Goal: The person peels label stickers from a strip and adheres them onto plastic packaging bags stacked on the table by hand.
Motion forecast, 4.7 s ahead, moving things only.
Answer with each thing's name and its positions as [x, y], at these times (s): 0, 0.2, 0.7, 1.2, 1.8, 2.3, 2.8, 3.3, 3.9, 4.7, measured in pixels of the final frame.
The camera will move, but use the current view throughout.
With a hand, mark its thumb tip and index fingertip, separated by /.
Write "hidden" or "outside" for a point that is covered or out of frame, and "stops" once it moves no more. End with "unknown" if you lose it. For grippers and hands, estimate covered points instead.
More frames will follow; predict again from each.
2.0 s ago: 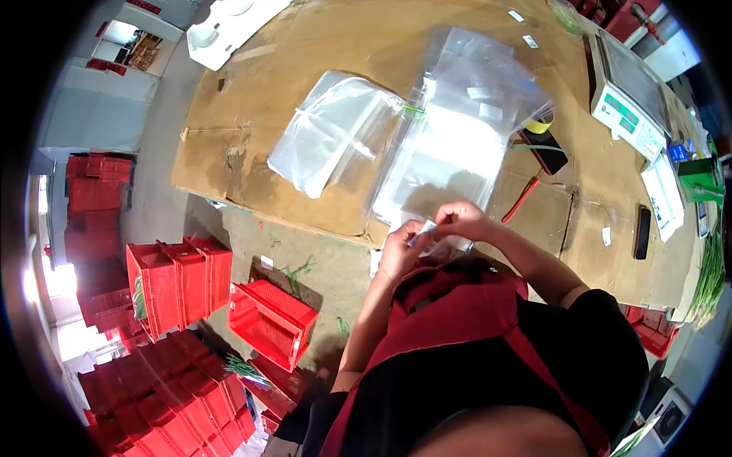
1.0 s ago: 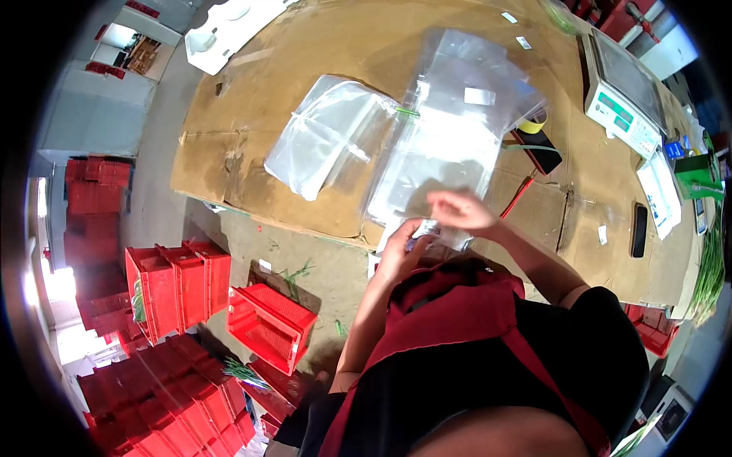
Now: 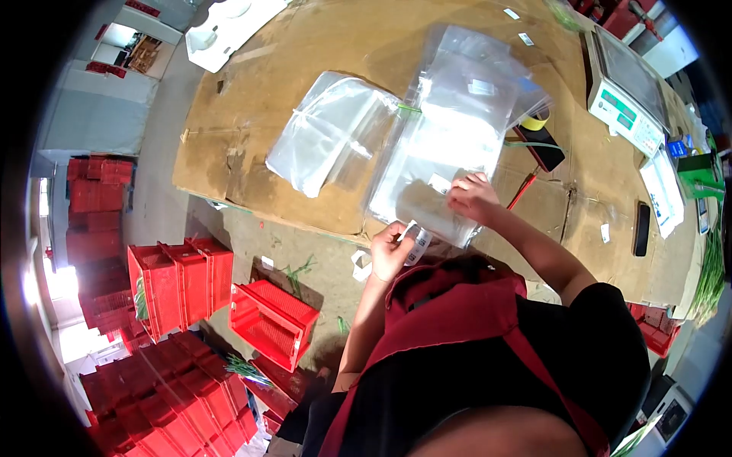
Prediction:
white label sticker strip: [415, 242] [413, 244] [420, 227] [415, 243] [417, 247] [408, 248] [413, 242] [413, 237] [430, 232] [418, 244]
clear plastic bag: [438, 176] [438, 173] [465, 105] hidden hidden hidden hidden hidden hidden hidden
clear plastic bag: hidden hidden [438, 175] [438, 175] [438, 175] [477, 97] [474, 93] hidden hidden hidden
small white label sticker: hidden hidden [428, 210] [442, 183] [438, 184] hidden hidden hidden hidden hidden
small white label sticker: hidden hidden hidden hidden hidden hidden [434, 192] [446, 181] [446, 181] hidden
small white label sticker: hidden hidden hidden hidden hidden hidden hidden hidden [435, 220] [447, 178]
left hand: [413, 234]/[412, 239] [409, 232]/[409, 237] [421, 230]/[420, 226] [412, 235]/[406, 241] [413, 242]/[409, 247] [407, 237]/[404, 245] [414, 232]/[411, 230] [409, 227]/[408, 225] [436, 233]/[435, 222] [415, 239]/[411, 243]
right hand: [452, 209]/[456, 202] [471, 180]/[471, 176] [435, 212]/[443, 210] [450, 212]/[452, 199] [450, 213]/[452, 203] [516, 132]/[517, 127] [440, 202]/[445, 197] [451, 207]/[457, 199] [449, 212]/[450, 204] [451, 210]/[452, 179]

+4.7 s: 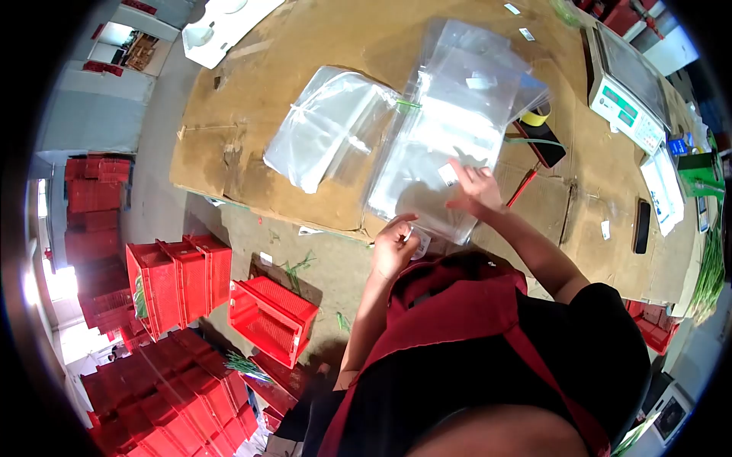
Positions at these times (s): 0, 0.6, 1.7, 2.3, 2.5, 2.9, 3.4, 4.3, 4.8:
white label sticker strip: [417, 241] [412, 247] [418, 248] [420, 224] [413, 231] [422, 232] [422, 223] [413, 235] [415, 238]
clear plastic bag: [435, 173] [438, 172] [439, 170] [470, 92] hidden hidden hidden hidden hidden
clear plastic bag: hidden hidden hidden [437, 171] [437, 171] [437, 172] [470, 101] hidden hidden
small white label sticker: [447, 174] [448, 172] [451, 173] [486, 81] hidden hidden hidden hidden hidden
small white label sticker: hidden hidden hidden [429, 198] [438, 171] [439, 174] [439, 174] hidden hidden
small white label sticker: hidden hidden hidden hidden hidden hidden [425, 216] [434, 176] [434, 176]
left hand: [414, 236]/[411, 240] [410, 231]/[407, 238] [418, 232]/[413, 241] [420, 225]/[417, 222] [412, 227]/[409, 227] [417, 226]/[416, 230] [426, 227]/[425, 222] [410, 227]/[409, 230] [410, 231]/[401, 242]
right hand: [451, 206]/[452, 174] [459, 187]/[461, 187] [470, 179]/[471, 179] [436, 205]/[439, 201] [443, 182]/[450, 160] [463, 176]/[464, 173] [433, 217]/[435, 212] [445, 183]/[452, 165] [447, 202]/[449, 197]

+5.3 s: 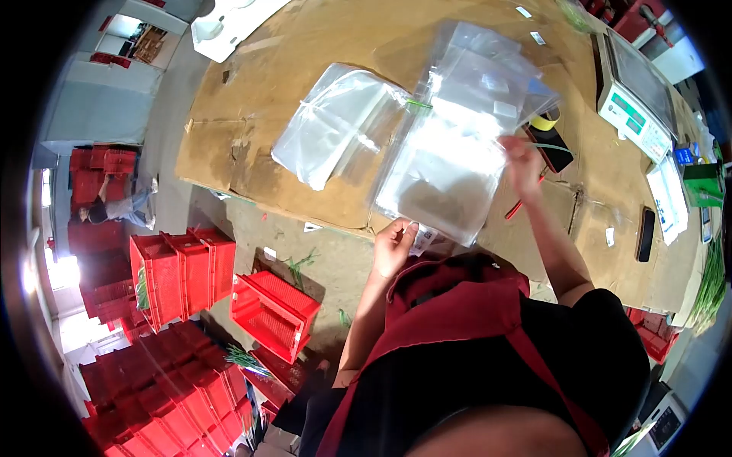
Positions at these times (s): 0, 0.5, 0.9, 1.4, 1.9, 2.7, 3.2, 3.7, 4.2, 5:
white label sticker strip: [421, 238] [426, 224] [413, 232] [417, 238] [412, 241] [415, 241] [411, 252] [436, 222] [432, 218] [432, 226]
clear plastic bag: [477, 114] [477, 87] hidden hidden hidden hidden hidden hidden hidden hidden
clear plastic bag: [440, 179] [440, 179] [440, 179] [440, 169] [478, 88] [474, 86] hidden hidden hidden hidden
clear plastic bag: hidden hidden hidden hidden [441, 175] [441, 175] [466, 109] [455, 117] [460, 104] [461, 109]
small white label sticker: hidden [428, 214] [440, 181] [443, 182] [493, 85] hidden hidden hidden hidden hidden
left hand: [414, 227]/[416, 232] [425, 225]/[423, 223] [414, 228]/[411, 232] [414, 229]/[412, 234] [414, 225]/[411, 232] [412, 237]/[412, 234] [411, 247]/[407, 252] [437, 218]/[433, 215] [437, 217]/[431, 216] [434, 220]/[429, 219]
right hand: [501, 149]/[502, 148] [433, 219]/[440, 217] [452, 204]/[452, 184] [473, 177]/[476, 171] [511, 136]/[509, 134] [447, 196]/[452, 172] [506, 139]/[506, 137] [460, 179]/[455, 153] [475, 124]/[481, 105] [475, 133]/[481, 115]

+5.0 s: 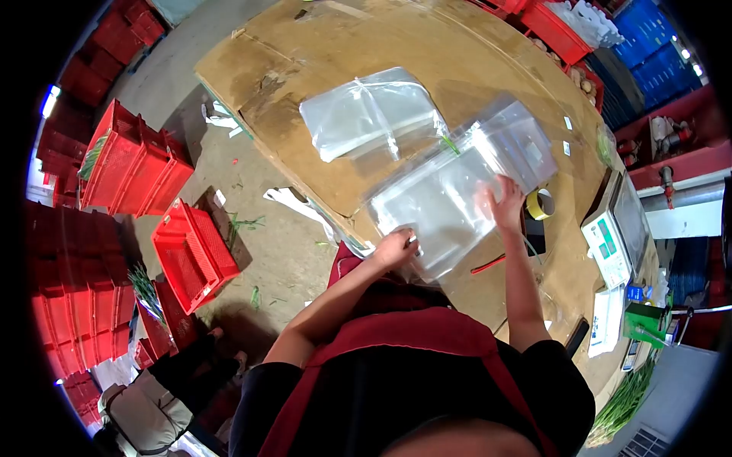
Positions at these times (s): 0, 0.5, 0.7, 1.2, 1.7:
white label sticker strip: [412, 247] [407, 247] [405, 246] [395, 262] [253, 348]
small white label sticker: hidden [412, 240] [411, 240] [443, 214] [438, 213]
left hand: [417, 243]/[411, 240] [411, 244]/[410, 241] [409, 245]/[409, 242] [391, 260]/[386, 256] [314, 400]/[311, 403]
right hand: [487, 191]/[499, 180] [419, 248]/[421, 241] [416, 245]/[420, 241] [447, 223]/[454, 215] [425, 250]/[434, 236]

